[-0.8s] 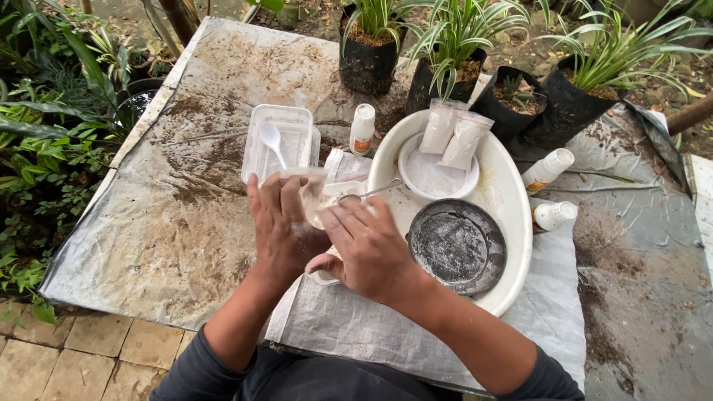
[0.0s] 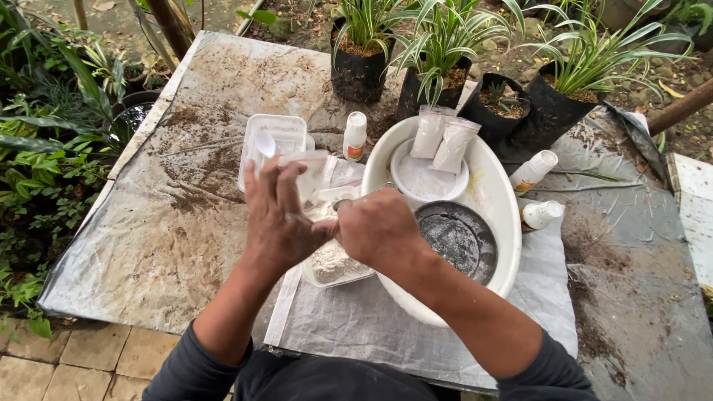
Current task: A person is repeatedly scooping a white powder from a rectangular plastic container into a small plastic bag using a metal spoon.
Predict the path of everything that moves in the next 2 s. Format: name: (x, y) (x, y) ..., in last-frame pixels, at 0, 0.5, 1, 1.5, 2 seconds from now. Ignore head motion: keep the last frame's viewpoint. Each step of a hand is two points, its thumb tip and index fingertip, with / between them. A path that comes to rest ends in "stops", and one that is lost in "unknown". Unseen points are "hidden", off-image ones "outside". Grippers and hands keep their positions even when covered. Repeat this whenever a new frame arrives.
small clear plastic bag of white powder: (309, 180) (311, 189) (313, 196) (317, 199) (330, 189)
left hand: (352, 237)/(301, 163) (321, 207)/(317, 181) (309, 195)/(319, 188) (311, 194)/(321, 192) (318, 202)/(303, 202)
right hand: (341, 217)/(356, 226) (322, 184)/(316, 159) (324, 192)/(326, 186) (324, 197)/(330, 193) (332, 185)/(339, 192)

